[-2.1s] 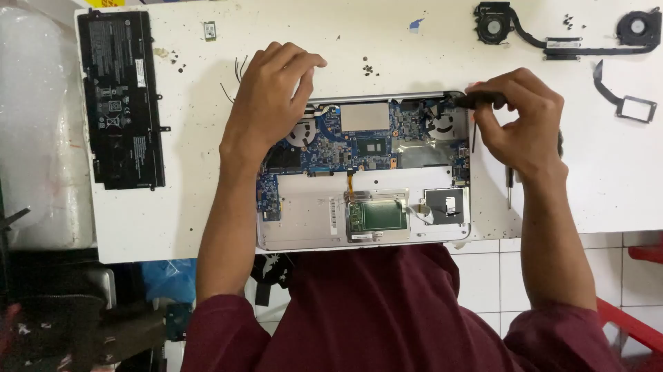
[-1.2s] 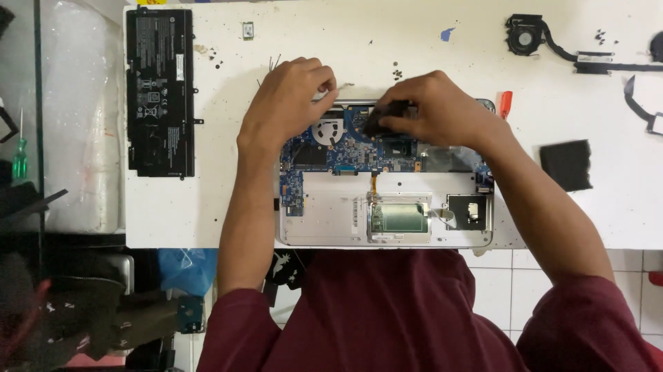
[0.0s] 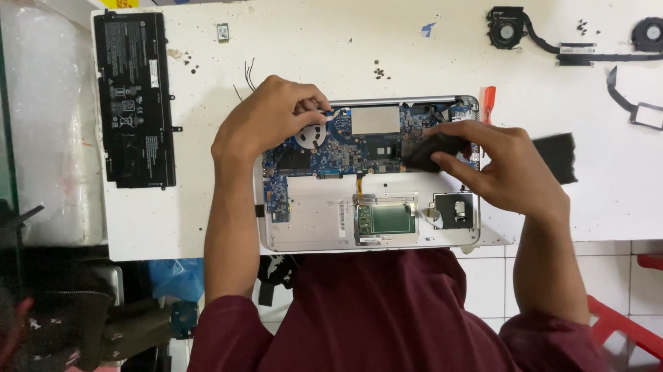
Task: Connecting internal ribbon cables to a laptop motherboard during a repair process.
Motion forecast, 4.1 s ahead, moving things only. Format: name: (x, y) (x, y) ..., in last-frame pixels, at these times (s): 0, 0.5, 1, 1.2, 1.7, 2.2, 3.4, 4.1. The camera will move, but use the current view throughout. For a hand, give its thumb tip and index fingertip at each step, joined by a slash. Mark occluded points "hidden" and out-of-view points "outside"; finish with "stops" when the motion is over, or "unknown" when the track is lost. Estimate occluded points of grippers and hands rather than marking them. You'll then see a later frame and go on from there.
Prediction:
black foam sponge: (433, 151) (453, 142) (385, 107) (369, 97) (359, 93) (357, 90) (355, 89) (351, 86)
left hand: (322, 119)/(330, 117) (322, 114)/(328, 119) (314, 120)/(319, 123) (314, 127)/(321, 130) (314, 135)/(318, 134) (313, 136)/(326, 122) (328, 104)/(327, 104) (328, 105)/(323, 108)
right hand: (435, 160)/(430, 132) (453, 145)/(451, 125) (371, 117)/(369, 111) (351, 116)/(353, 104) (342, 108)/(345, 101) (342, 108)/(344, 98) (338, 111)/(340, 97) (336, 100)/(338, 93)

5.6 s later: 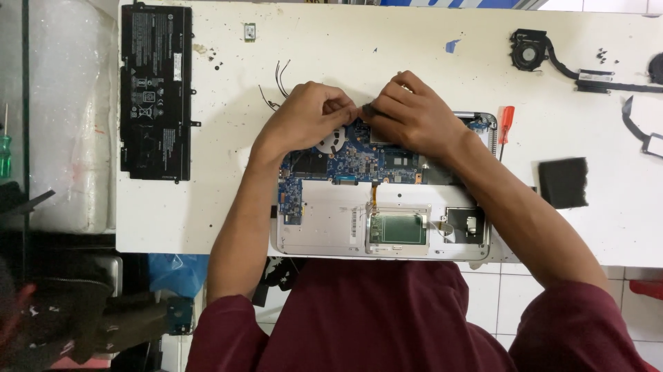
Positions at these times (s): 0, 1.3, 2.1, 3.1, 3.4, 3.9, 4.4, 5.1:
black foam sponge: (375, 106) (392, 94) stops
right hand: (365, 115)/(374, 119) (369, 117)/(371, 108) (373, 118)/(371, 112) (372, 114)/(371, 112) (373, 118)/(370, 108) (365, 108)/(375, 100) (364, 113)/(367, 100) (367, 116)/(370, 107)

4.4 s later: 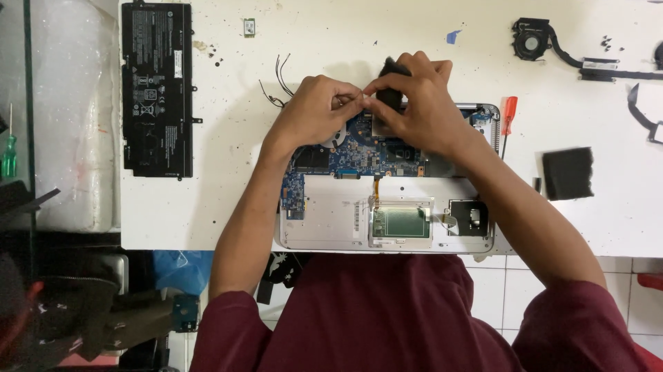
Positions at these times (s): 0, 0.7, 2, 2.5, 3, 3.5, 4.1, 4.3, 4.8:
left hand: (370, 101)/(366, 117) (364, 106)/(363, 117) (358, 110)/(357, 108) (359, 104)/(360, 107) (363, 107)/(358, 111) (362, 104)/(361, 110) (357, 103)/(355, 108) (349, 114)/(352, 109) (357, 114)/(358, 116)
right hand: (364, 106)/(366, 93) (366, 109)/(370, 99) (370, 116)/(369, 102) (374, 115)/(369, 103) (375, 112)/(372, 104) (371, 107)/(375, 103) (370, 109)/(372, 100) (373, 114)/(375, 106) (380, 103)/(379, 117)

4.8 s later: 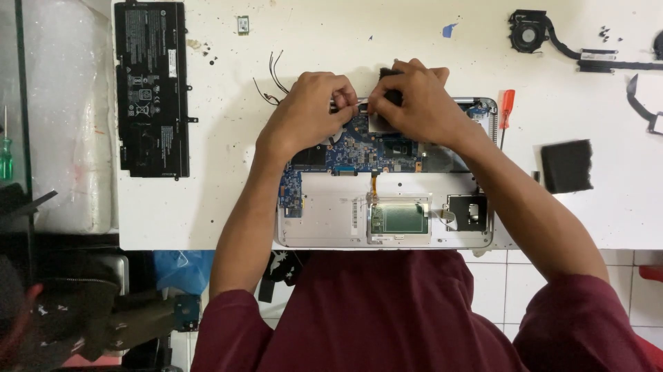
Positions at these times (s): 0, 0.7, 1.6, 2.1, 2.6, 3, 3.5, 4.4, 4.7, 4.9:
left hand: (353, 110)/(354, 112) (351, 103)/(355, 104) (356, 107)/(355, 107) (356, 100)/(355, 108) (359, 102)/(361, 107) (357, 102)/(361, 105) (358, 100)/(357, 108) (357, 102)/(358, 108) (360, 104)/(359, 108) (365, 104)/(363, 109)
right hand: (375, 98)/(375, 113) (365, 95)/(370, 102) (363, 102)/(366, 98) (368, 100)/(365, 97) (365, 102)/(364, 95) (367, 107)/(367, 97) (368, 91)/(372, 87) (366, 104)/(367, 98) stops

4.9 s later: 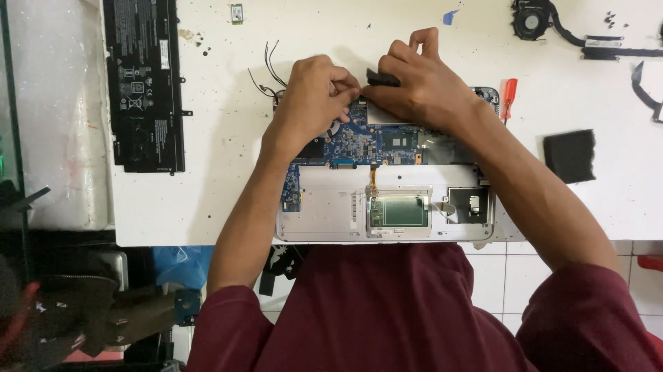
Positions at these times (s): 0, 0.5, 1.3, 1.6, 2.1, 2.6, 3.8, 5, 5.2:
black foam sponge: (382, 80) (384, 84) (383, 105) (383, 111) (382, 112) (382, 112) (515, 120) (394, 107) (393, 102)
left hand: (364, 93)/(361, 99) (358, 93)/(339, 96) (355, 95)/(345, 97) (353, 93)/(345, 94) (353, 91)/(344, 90) (356, 90)/(349, 88) (345, 101)/(340, 102) (331, 127)/(334, 134) (315, 122)/(328, 135)
right hand: (368, 80)/(370, 89) (379, 90)/(361, 91) (400, 107)/(365, 97) (392, 114)/(362, 99) (396, 119)/(362, 95) (396, 119)/(363, 94) (522, 118)/(491, 97) (384, 117)/(376, 108) (372, 111)/(372, 100)

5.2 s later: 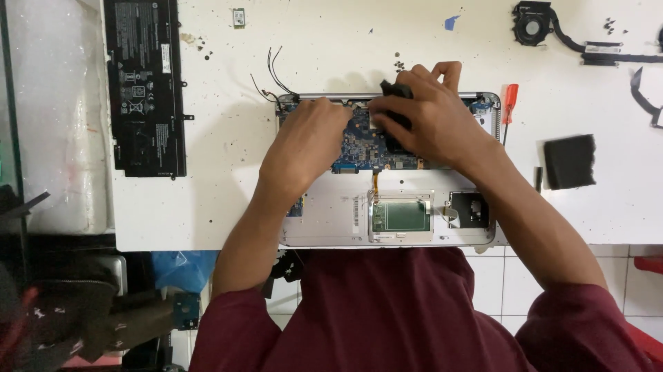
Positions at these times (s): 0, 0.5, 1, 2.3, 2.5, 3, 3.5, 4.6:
black foam sponge: (396, 109) (378, 92) (380, 81) (389, 78) (390, 78) (392, 85) (390, 88) (390, 91)
left hand: (316, 127)/(330, 141) (323, 123)/(332, 138) (353, 110)/(343, 110) (355, 98)/(345, 101) (357, 100)/(346, 102) (358, 96)/(344, 103) (354, 96)/(340, 105) (318, 124)/(357, 101)
right hand: (374, 117)/(374, 106) (362, 103)/(369, 98) (371, 94)/(367, 95) (364, 96)/(367, 95) (364, 99)/(369, 98) (372, 100)/(370, 100) stops

